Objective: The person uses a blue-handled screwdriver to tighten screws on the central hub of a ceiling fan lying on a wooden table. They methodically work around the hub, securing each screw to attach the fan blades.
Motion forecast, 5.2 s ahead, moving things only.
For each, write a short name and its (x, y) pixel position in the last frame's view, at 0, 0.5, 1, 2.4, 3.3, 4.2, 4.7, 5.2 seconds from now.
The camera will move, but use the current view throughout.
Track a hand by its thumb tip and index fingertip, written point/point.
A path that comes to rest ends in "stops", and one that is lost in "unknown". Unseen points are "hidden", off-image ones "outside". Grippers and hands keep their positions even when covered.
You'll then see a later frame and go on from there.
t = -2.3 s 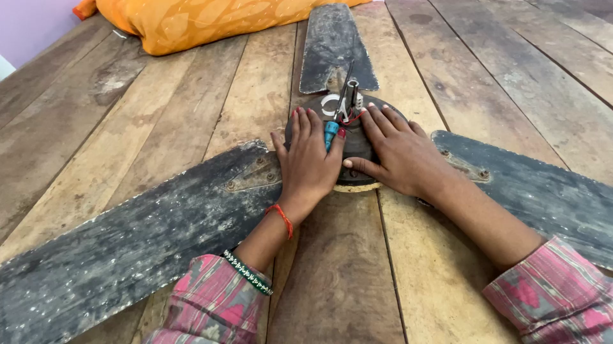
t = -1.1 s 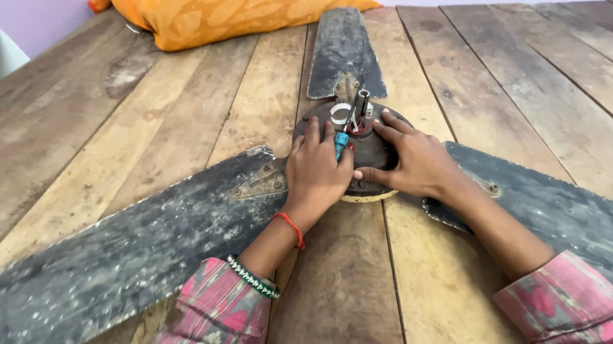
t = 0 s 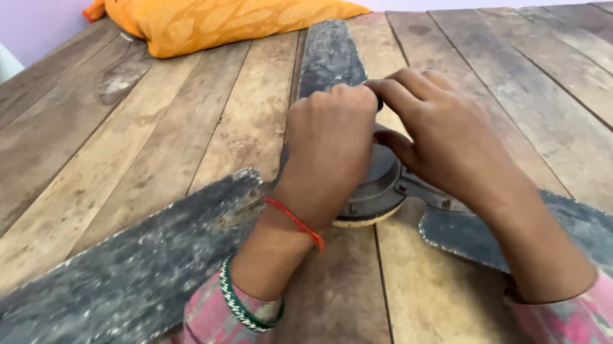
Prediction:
blue-handled screwdriver: (375, 99) (448, 84) (458, 95) (446, 100) (452, 96) (453, 99) (446, 99) (456, 100)
small dark metal screw: (405, 170) (405, 170) (405, 170) (405, 170) (416, 166) stops
left hand: (366, 123)/(361, 112) (371, 89)/(372, 20) (383, 137)/(362, 95) (384, 144)/(362, 93) (386, 146)/(362, 91) (380, 133)/(360, 89) stops
right hand: (380, 137)/(372, 86) (441, 96)/(446, 75) (447, 111)/(463, 74) (436, 120)/(444, 84) (441, 107)/(485, 18) (452, 81)/(480, 35) (447, 83)/(460, 29) (461, 54)/(484, 34)

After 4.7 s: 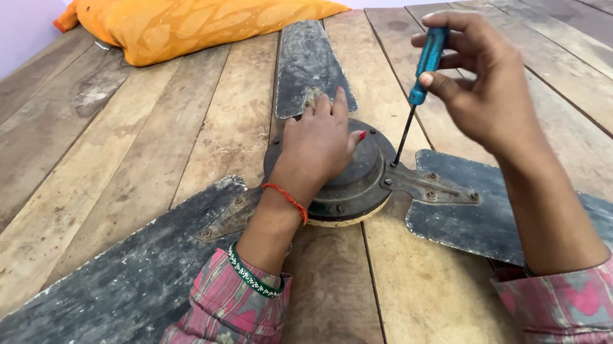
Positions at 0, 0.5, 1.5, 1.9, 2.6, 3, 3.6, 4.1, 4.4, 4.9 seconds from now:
right hand: (418, 80)/(426, 25) (429, 50)/(451, 30) (434, 45)/(455, 24) (424, 62)/(457, 34) (421, 66)/(443, 35) (432, 58)/(460, 9) (434, 61)/(461, 11) (421, 70)/(448, 29) stops

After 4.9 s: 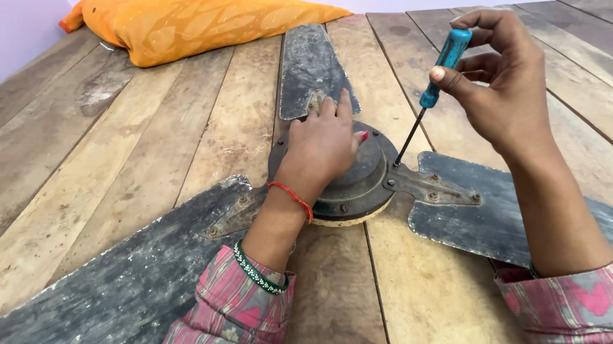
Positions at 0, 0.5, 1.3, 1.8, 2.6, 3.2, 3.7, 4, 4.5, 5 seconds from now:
blue-handled screwdriver: (430, 97) (421, 96) (426, 96) (429, 96) (427, 94) (427, 96) (423, 95) (424, 95) (415, 114) (466, 164)
right hand: (430, 72)/(457, 31) (423, 75)/(433, 29) (436, 67)/(457, 27) (437, 66)/(465, 28) (419, 80)/(454, 26) (412, 85)/(454, 26) (423, 81)/(441, 25) (424, 73)/(459, 20) (389, 128)/(405, 117) (392, 165)/(394, 148)

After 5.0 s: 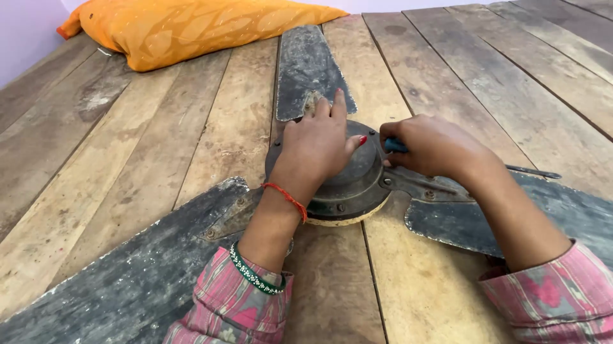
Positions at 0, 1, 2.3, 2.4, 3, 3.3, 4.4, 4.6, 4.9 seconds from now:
blue-handled screwdriver: (460, 161) (459, 156) (444, 188) (420, 216) (426, 234) (409, 221) (434, 118) (437, 118) (439, 117)
small dark metal screw: (388, 162) (393, 163) hidden hidden hidden (366, 262) stops
right hand: (387, 163)/(389, 146) (396, 161)/(388, 139) (376, 216)/(361, 195) (354, 236)/(336, 215) (352, 243)/(339, 234) (360, 240)/(352, 219) (434, 96)/(442, 76) (438, 95)/(446, 79) (441, 93)/(450, 78)

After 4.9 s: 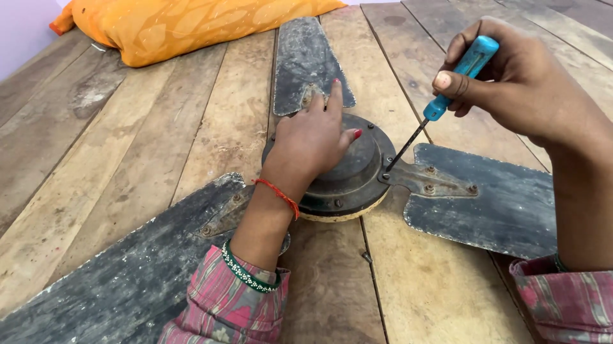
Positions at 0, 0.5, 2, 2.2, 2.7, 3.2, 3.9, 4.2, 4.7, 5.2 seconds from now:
blue-handled screwdriver: (438, 106) (435, 108) (403, 106) (409, 103) (391, 107) (403, 105) (405, 102) (414, 107) stops
left hand: (356, 132)/(332, 79) (355, 132)/(331, 79) (356, 134)/(331, 79) (356, 133)/(332, 79) (356, 133)/(330, 78) (355, 133)/(330, 79) (376, 161)/(365, 80) (381, 181)/(386, 98) (379, 181)/(373, 168) (375, 184)/(378, 171)
right hand: (439, 80)/(448, 65) (438, 80)/(445, 64) (402, 102)/(402, 25) (412, 95)/(410, 29) (370, 94)/(382, 31) (401, 84)/(397, 38) (402, 80)/(401, 30) (409, 77)/(419, 41) (417, 73)/(429, 41) (421, 86)/(420, 42)

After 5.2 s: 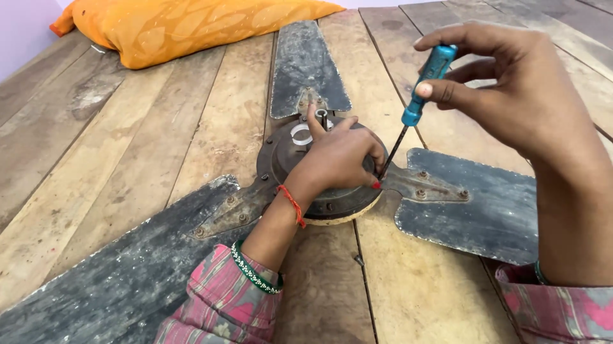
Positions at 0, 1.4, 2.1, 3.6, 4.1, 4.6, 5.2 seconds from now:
blue-handled screwdriver: (413, 113) (402, 108) (398, 109) (391, 109) (399, 106) stops
left hand: (373, 188)/(375, 175) (378, 198)/(380, 150) (372, 199)/(378, 157) (408, 118)/(379, 110) (404, 113)/(392, 106) (397, 113)/(402, 94) (408, 113)/(389, 98)
right hand: (417, 92)/(416, 49) (398, 91)/(409, 37) (401, 88)/(401, 37) (391, 93)/(396, 35) (396, 97)/(422, 37) (400, 99)/(404, 39) (385, 75)/(392, 35)

